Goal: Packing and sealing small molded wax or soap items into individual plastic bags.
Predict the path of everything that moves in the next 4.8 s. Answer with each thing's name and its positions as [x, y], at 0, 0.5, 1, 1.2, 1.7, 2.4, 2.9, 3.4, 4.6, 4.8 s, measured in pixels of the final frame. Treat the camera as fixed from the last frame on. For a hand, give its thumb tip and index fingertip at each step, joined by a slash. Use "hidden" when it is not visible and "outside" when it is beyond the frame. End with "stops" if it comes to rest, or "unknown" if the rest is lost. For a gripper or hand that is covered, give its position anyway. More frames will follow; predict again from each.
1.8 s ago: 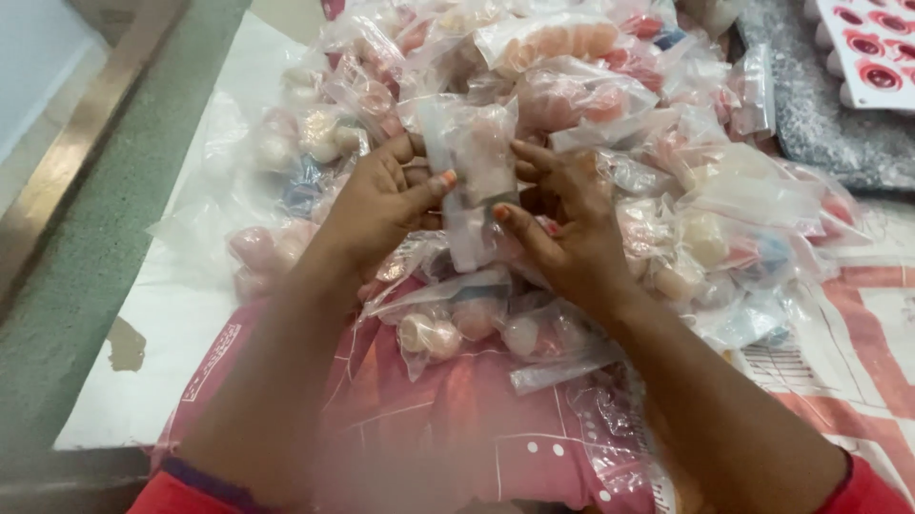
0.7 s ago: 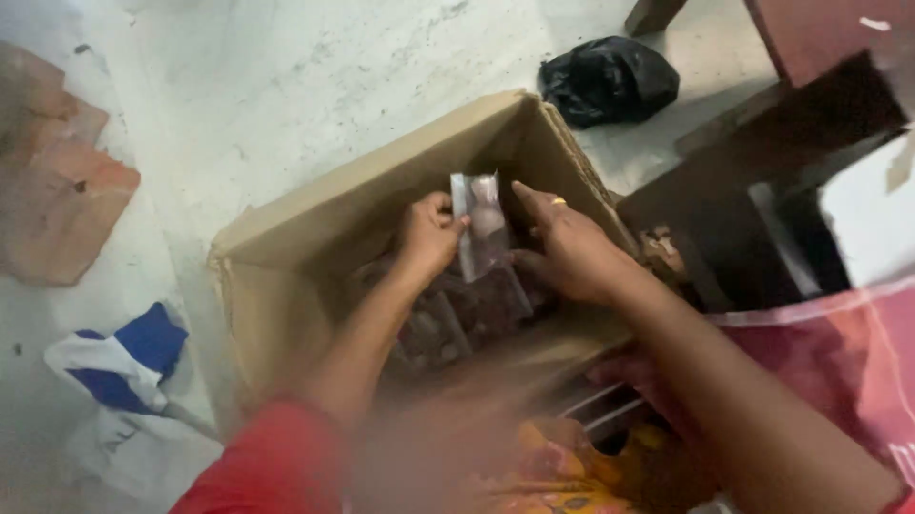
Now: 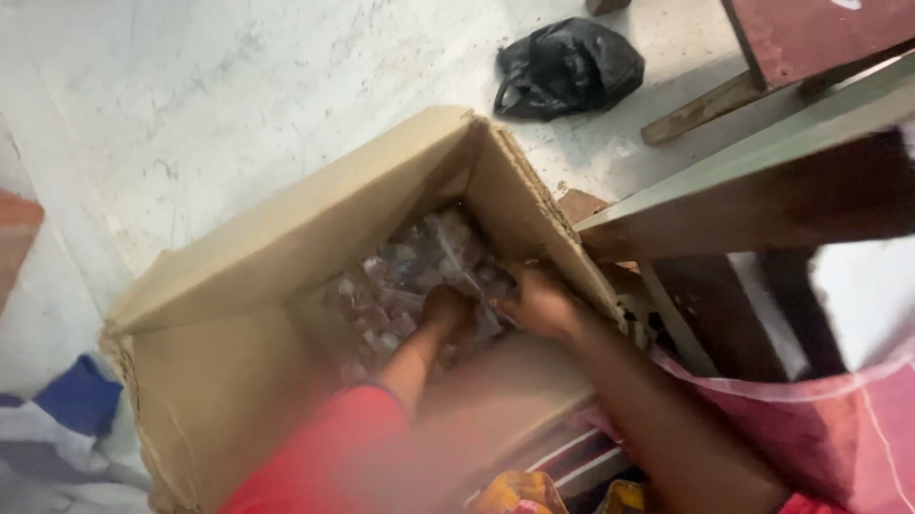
left hand: [466, 291]/[461, 295] [663, 354]/[655, 342] outside outside outside unknown
right hand: [494, 299]/[502, 257] [729, 401]/[706, 363] outside outside outside outside outside outside outside outside

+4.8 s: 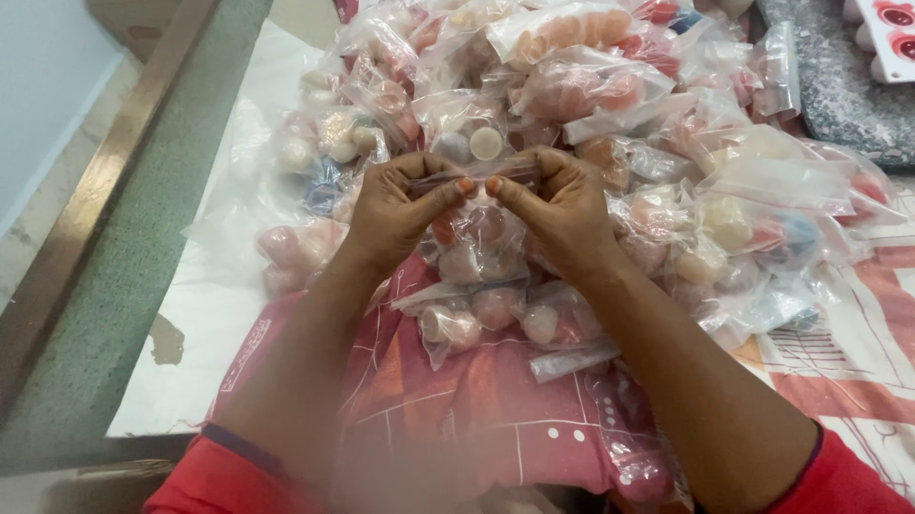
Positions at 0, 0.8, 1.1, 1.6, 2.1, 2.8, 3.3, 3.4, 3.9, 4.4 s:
left hand: [465, 186]/[466, 182] [461, 187]/[466, 176] [439, 175]/[438, 173] [434, 176]/[416, 182] [453, 193]/[449, 190] [464, 197]/[459, 198] [454, 186]/[450, 185] [454, 185]/[449, 188] [455, 186]/[451, 185] [443, 182]/[438, 179]
right hand: [496, 184]/[497, 182] [501, 177]/[490, 177] [507, 171]/[509, 169] [509, 172]/[523, 170] [500, 178]/[503, 180] [486, 189]/[493, 189] [500, 174]/[498, 172] [500, 175]/[496, 173] [513, 166]/[511, 164] [513, 164]/[513, 165]

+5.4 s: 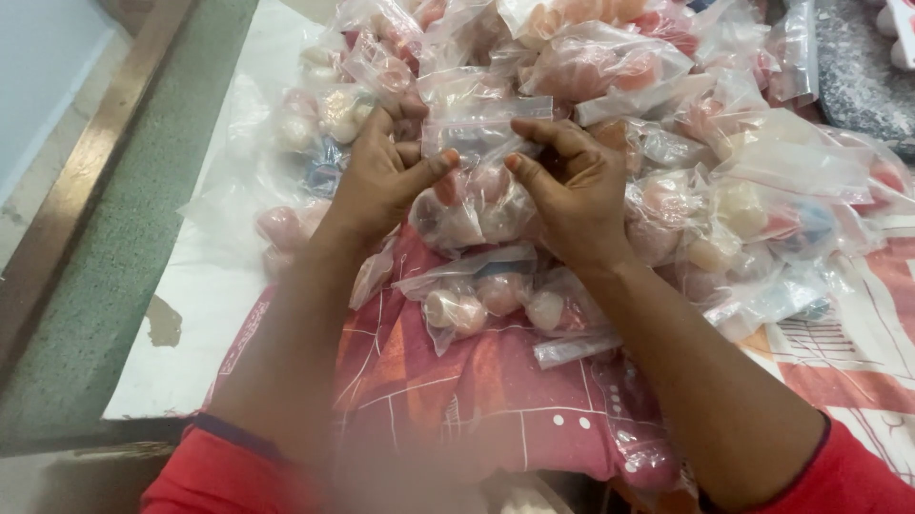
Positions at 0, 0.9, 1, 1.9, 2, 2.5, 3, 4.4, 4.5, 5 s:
small clear bag of pink and white molded pieces: [479, 183] [468, 193] [468, 192] [477, 187] [484, 184] [477, 153] [479, 146] [490, 182] [490, 182] [484, 176]
left hand: [450, 155]/[426, 111] [447, 175]/[442, 134] [445, 170]/[439, 149] [439, 136]/[447, 140] [455, 149]/[458, 133] [467, 172]/[448, 106] [464, 159]/[463, 129] [477, 172]/[482, 152] [484, 180]/[479, 154] [474, 183]/[471, 148]
right hand: [508, 161]/[511, 126] [497, 172]/[496, 145] [499, 172]/[499, 142] [517, 144]/[521, 162] [527, 140]/[526, 154] [485, 171]/[506, 120] [495, 163]/[504, 142] [526, 141]/[518, 158] [524, 143]/[521, 161] [496, 163]/[503, 156]

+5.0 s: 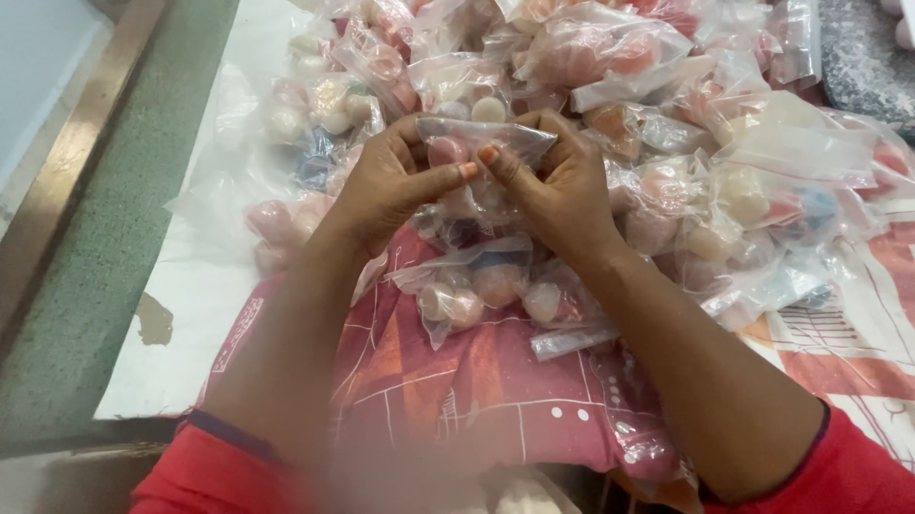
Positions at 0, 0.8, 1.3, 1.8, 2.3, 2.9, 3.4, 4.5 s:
small clear bag of pink and white molded pieces: [478, 166] [473, 162] [462, 153] [313, 291] outside outside outside hidden
left hand: [467, 172]/[464, 136] [468, 164]/[465, 135] [445, 153]/[447, 128] [296, 314]/[286, 263] outside outside outside [293, 384]/[286, 350]
right hand: [489, 151]/[496, 144] [483, 155]/[493, 137] [497, 141]/[536, 78] [360, 290]/[357, 197] outside outside outside [333, 333]/[317, 328]

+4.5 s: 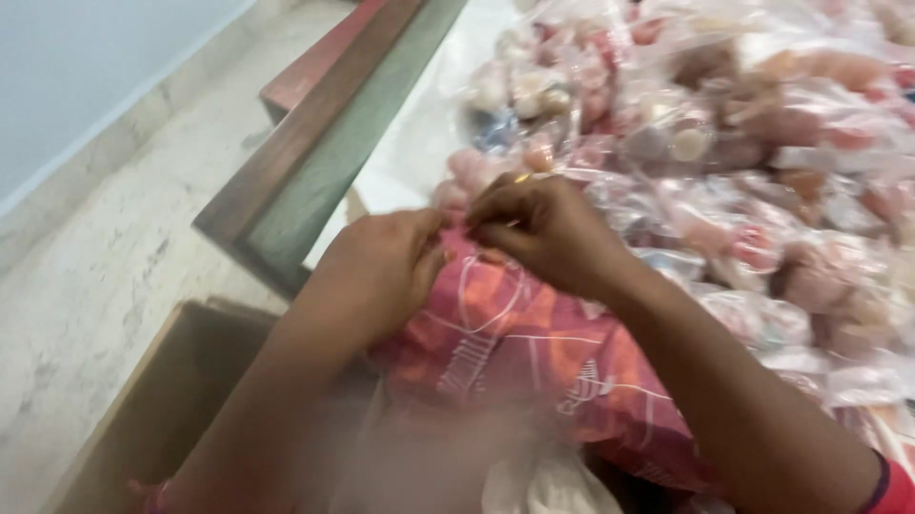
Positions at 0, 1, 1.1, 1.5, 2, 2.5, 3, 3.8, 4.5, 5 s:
clear zip bag of blue, pink and cream molded pieces: [665, 274] [550, 285] [547, 282] [570, 233] [595, 223] [588, 215] [590, 217] [582, 224] stops
left hand: [447, 252]/[443, 233] [606, 187]/[584, 203] [626, 172]/[602, 200] [628, 158]/[623, 174] [644, 156]/[640, 171] [640, 160]/[638, 167] [636, 131]/[640, 129] [627, 140]/[636, 133] [607, 145]/[628, 146] [631, 157]/[636, 117]
right hand: [476, 232]/[463, 228] [617, 250]/[610, 238] [620, 245]/[614, 237] [663, 170]/[672, 169] [681, 230]/[700, 140] [721, 172]/[717, 154] [725, 173]/[720, 170] [719, 188]/[704, 169] [728, 201]/[691, 173] [695, 190]/[701, 154]

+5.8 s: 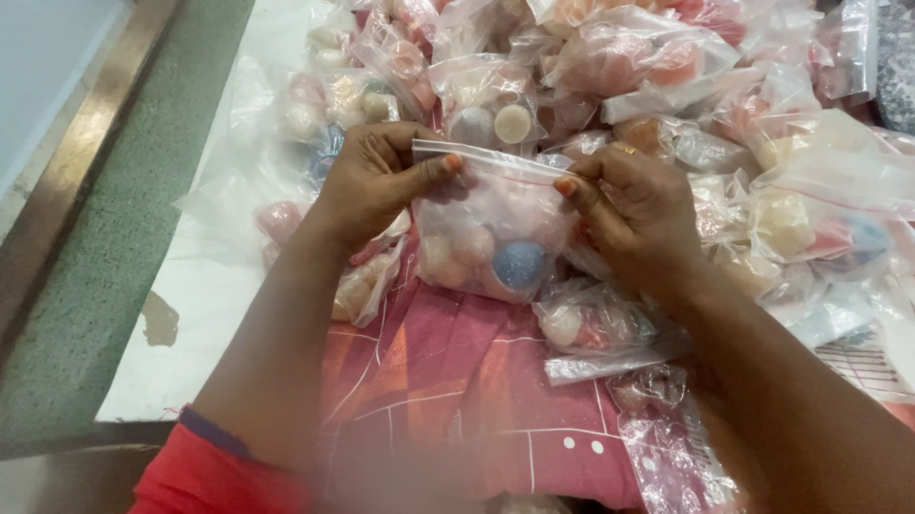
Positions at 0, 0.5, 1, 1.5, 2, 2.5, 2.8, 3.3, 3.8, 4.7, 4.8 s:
clear zip bag of blue, pink and cream molded pieces: [489, 228] [486, 227] [481, 232] [479, 236] [474, 236] [475, 235] [475, 241] [507, 226] [504, 232] [496, 234] [496, 234]
left hand: [453, 161]/[461, 162] [441, 164]/[457, 146] [418, 168]/[439, 156] [407, 177]/[424, 172] [422, 188]/[432, 169] [443, 192]/[446, 160] [455, 215]/[463, 176] [471, 185]/[475, 182] [474, 179]/[485, 177] [439, 182]/[455, 162] [437, 181]/[454, 160]
right hand: [560, 185]/[573, 188] [564, 183]/[559, 167] [563, 193]/[551, 178] [553, 204]/[538, 201] [546, 211]/[523, 203] [534, 219]/[534, 177] [529, 223]/[542, 207] [565, 187]/[575, 184] [554, 197]/[567, 189] [567, 200]/[550, 186] [566, 199]/[549, 185]

